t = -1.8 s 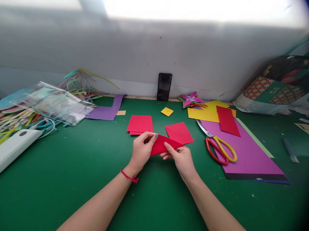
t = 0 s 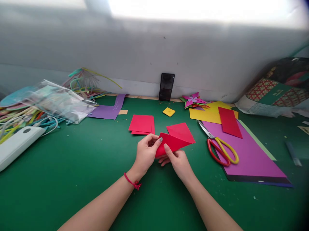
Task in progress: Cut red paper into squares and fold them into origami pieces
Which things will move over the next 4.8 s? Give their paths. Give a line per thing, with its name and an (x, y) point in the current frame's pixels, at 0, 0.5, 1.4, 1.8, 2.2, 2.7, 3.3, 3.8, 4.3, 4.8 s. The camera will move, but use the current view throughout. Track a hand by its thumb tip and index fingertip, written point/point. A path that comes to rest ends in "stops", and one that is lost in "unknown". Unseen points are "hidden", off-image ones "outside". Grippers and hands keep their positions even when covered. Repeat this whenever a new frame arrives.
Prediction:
right hand: (165, 146)/(159, 156) (159, 151)/(154, 161) (172, 143)/(167, 157) (173, 142)/(171, 158) (171, 143)/(170, 155) (171, 143)/(170, 155) (170, 142)/(169, 156) (170, 143)/(169, 156) (170, 142)/(169, 154) (170, 143)/(168, 154)

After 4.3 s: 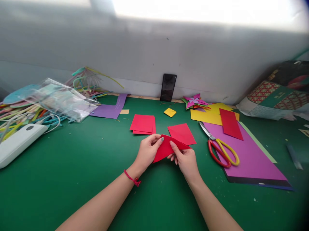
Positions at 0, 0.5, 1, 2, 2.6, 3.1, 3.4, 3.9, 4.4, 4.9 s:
right hand: (172, 142)/(170, 155) (171, 143)/(169, 154) (178, 141)/(174, 152) (182, 140)/(172, 137) (178, 142)/(171, 135) (175, 143)/(172, 133) (183, 140)/(174, 134) (186, 140)/(179, 132) (190, 139)/(178, 133) (170, 144)/(171, 159)

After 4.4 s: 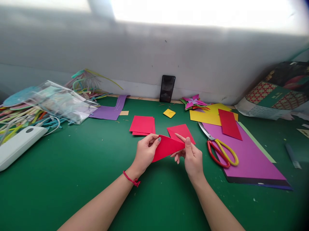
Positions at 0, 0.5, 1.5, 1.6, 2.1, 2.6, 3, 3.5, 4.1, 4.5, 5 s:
right hand: (189, 140)/(177, 134) (169, 145)/(170, 160) (169, 147)/(167, 157) (169, 147)/(168, 159) (170, 144)/(168, 156) (175, 143)/(172, 154) (182, 141)/(172, 147) (167, 148)/(165, 165) (161, 153)/(158, 163) (158, 155)/(152, 167) (155, 158)/(154, 169)

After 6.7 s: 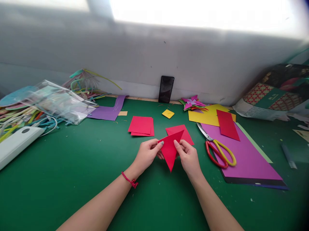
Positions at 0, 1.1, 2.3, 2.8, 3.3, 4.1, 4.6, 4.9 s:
red paper square folded diagonally: (170, 148) (161, 136) (159, 134) (158, 134) (159, 135) (164, 139) stops
left hand: (164, 143)/(165, 150) (155, 136)/(155, 142) (153, 134)/(152, 140) (153, 134)/(152, 140) (153, 134)/(154, 141) (157, 138)/(158, 145) (155, 136)/(155, 143) (155, 136)/(155, 143)
right hand: (176, 142)/(178, 150) (163, 151)/(161, 162) (163, 152)/(165, 164) (164, 151)/(163, 164) (167, 148)/(164, 161) (165, 151)/(170, 159) (161, 157)/(164, 157) (162, 159)/(164, 158)

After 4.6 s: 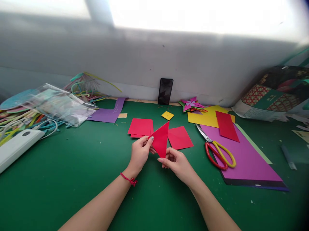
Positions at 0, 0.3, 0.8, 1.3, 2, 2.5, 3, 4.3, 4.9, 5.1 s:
red paper square folded diagonally: (161, 139) (161, 140) (168, 141) (167, 139) (162, 137) (161, 137) (161, 138) (164, 144) (167, 144) (165, 138)
left hand: (154, 138)/(155, 145) (154, 138)/(155, 145) (160, 143)/(164, 144) (162, 143)/(161, 136) (157, 141)/(156, 135) (154, 138)/(155, 134) (155, 143)/(157, 136) (155, 140)/(158, 137) (158, 144)/(160, 146) (156, 141)/(158, 142)
right hand: (161, 159)/(163, 159) (161, 161)/(164, 160) (172, 148)/(168, 145) (175, 147)/(172, 139) (165, 104)/(171, 99) (162, 101)/(166, 102) (162, 101)/(166, 100) (173, 140)/(174, 141) (176, 139)/(176, 142) (190, 137)/(183, 142)

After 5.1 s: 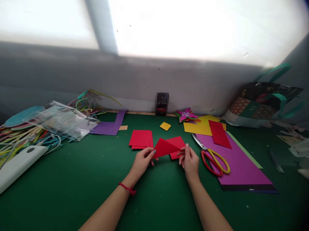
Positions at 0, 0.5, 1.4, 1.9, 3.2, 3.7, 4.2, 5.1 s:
left hand: (156, 151)/(158, 153) (157, 151)/(159, 152) (152, 150)/(159, 154) (157, 150)/(163, 155) (156, 153)/(159, 148) (156, 152)/(160, 150) (160, 153)/(164, 152) (160, 152)/(165, 156)
right hand: (186, 147)/(181, 151) (179, 147)/(176, 153) (183, 146)/(184, 150) (183, 147)/(176, 146) (178, 150)/(176, 145) (179, 146)/(177, 139) (179, 147)/(180, 150) (172, 150)/(170, 163)

